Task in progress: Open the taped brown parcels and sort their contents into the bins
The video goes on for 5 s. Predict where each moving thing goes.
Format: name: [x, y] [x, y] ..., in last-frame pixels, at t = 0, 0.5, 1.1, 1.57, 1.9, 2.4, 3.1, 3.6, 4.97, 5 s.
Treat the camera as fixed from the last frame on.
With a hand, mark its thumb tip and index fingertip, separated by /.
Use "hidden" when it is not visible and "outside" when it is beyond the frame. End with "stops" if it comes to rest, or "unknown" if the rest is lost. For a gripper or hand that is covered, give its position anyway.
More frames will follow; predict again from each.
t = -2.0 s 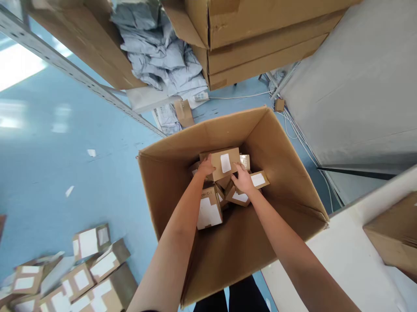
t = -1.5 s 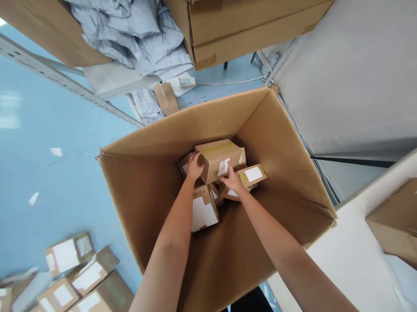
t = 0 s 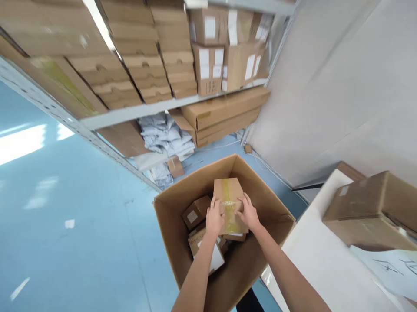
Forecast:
taped brown parcel: [230, 206] [339, 238] outside outside outside outside outside outside outside outside
left hand: [221, 215]/[222, 200] [310, 263]/[322, 237] outside outside/[394, 303] outside/[384, 297] outside/[391, 310] outside outside outside outside
right hand: [237, 213]/[237, 199] [349, 285]/[365, 266] outside outside outside outside outside outside outside outside

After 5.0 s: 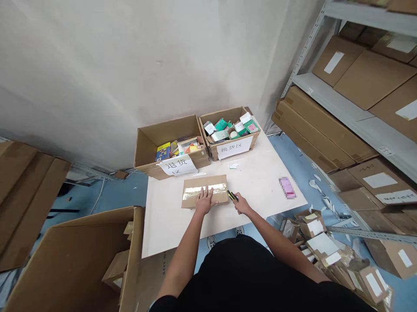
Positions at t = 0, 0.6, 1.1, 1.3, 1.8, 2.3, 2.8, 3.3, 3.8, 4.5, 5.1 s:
taped brown parcel: [205, 191] [205, 192] [205, 192] [205, 192] [205, 192] [204, 192] [204, 193] [200, 193] [201, 193] [186, 204] [196, 200]
black and yellow utility knife: [233, 197] [233, 194] [235, 196] [232, 195] [230, 193] [230, 196] [232, 192] [220, 174] [214, 195] [215, 193] [221, 197]
right hand: [232, 200]/[233, 197] [231, 196]/[232, 194] [234, 196]/[235, 195] [230, 196]/[232, 194] [232, 198]/[231, 194] [233, 203]/[231, 196] [230, 196]/[234, 187] [218, 182]/[225, 173] [209, 205]/[218, 191] [216, 196]/[219, 191] [222, 196]/[222, 194]

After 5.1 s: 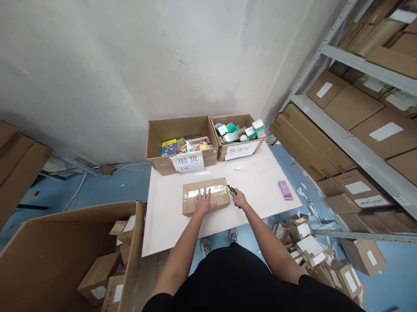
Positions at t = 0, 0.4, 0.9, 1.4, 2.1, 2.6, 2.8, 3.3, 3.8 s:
taped brown parcel: [205, 195] [205, 195] [205, 195] [206, 197] [225, 198] [206, 195] stops
black and yellow utility knife: [233, 192] [234, 198] [234, 196] [233, 197] [238, 192] [227, 194] [220, 204] [218, 201] hidden
right hand: [232, 192]/[231, 191] [232, 197]/[231, 197] [235, 197]/[233, 194] [236, 201]/[234, 197] [238, 193]/[237, 193] [226, 188]/[227, 192] [218, 198]/[219, 202] [217, 195]/[216, 193] unknown

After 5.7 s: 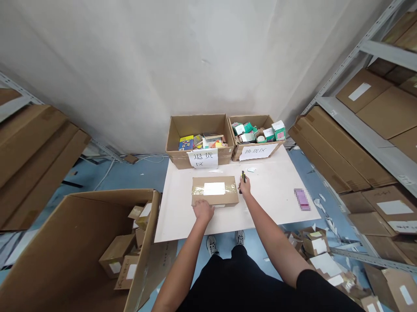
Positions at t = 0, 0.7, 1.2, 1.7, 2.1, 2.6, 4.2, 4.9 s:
taped brown parcel: [214, 192] [214, 191] [214, 192] [214, 193] [210, 191] [210, 193] [219, 192] [227, 192]
black and yellow utility knife: [243, 179] [242, 197] [245, 201] [238, 180] [230, 191] [241, 197] [263, 193] [263, 193]
left hand: [213, 205]/[204, 201] [216, 199]/[212, 190] [208, 196]/[203, 188] [208, 204]/[206, 205] [206, 201]/[199, 195] [212, 213]/[217, 196] [220, 192]/[215, 179] [223, 189]/[211, 185]
right hand: [240, 177]/[243, 177] [236, 189]/[240, 195] [239, 198]/[243, 203] [232, 182]/[237, 183] [221, 197]/[228, 194] [238, 192]/[239, 197] unknown

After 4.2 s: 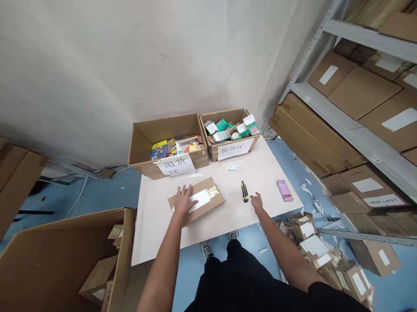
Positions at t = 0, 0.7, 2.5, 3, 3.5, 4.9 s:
taped brown parcel: [197, 200] [202, 200] [208, 200] [197, 209] [194, 200] [196, 202]
small green and pink carton: hidden hidden [216, 198] [216, 198] [192, 198] [182, 198]
left hand: [197, 200]/[191, 187] [200, 197]/[188, 194] [207, 203]/[204, 200] [206, 233]/[197, 213] [198, 224]/[187, 214] [188, 213]/[185, 204]

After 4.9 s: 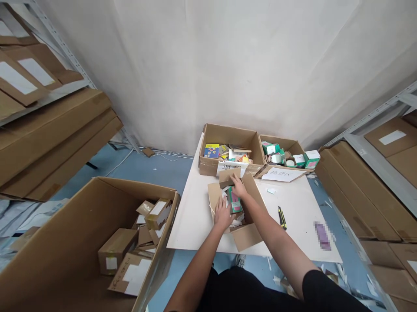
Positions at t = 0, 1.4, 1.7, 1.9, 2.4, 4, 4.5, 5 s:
taped brown parcel: [235, 210] [224, 209] [212, 209] [203, 210] [204, 205] [204, 201] stops
small green and pink carton: [234, 200] [260, 196] [248, 208] [245, 212] [251, 211] [250, 209] [250, 209] [263, 209]
small white jar: hidden hidden hidden hidden hidden [248, 208] [250, 205] [285, 187]
left hand: [234, 217]/[231, 207] [215, 215]/[218, 202] unknown
right hand: [234, 190]/[230, 178] [257, 212]/[257, 197] [249, 219]/[247, 207] [242, 221]/[246, 209] [250, 217]/[253, 206] [254, 209]/[250, 206] [247, 208]/[252, 202] [284, 186]/[287, 176]

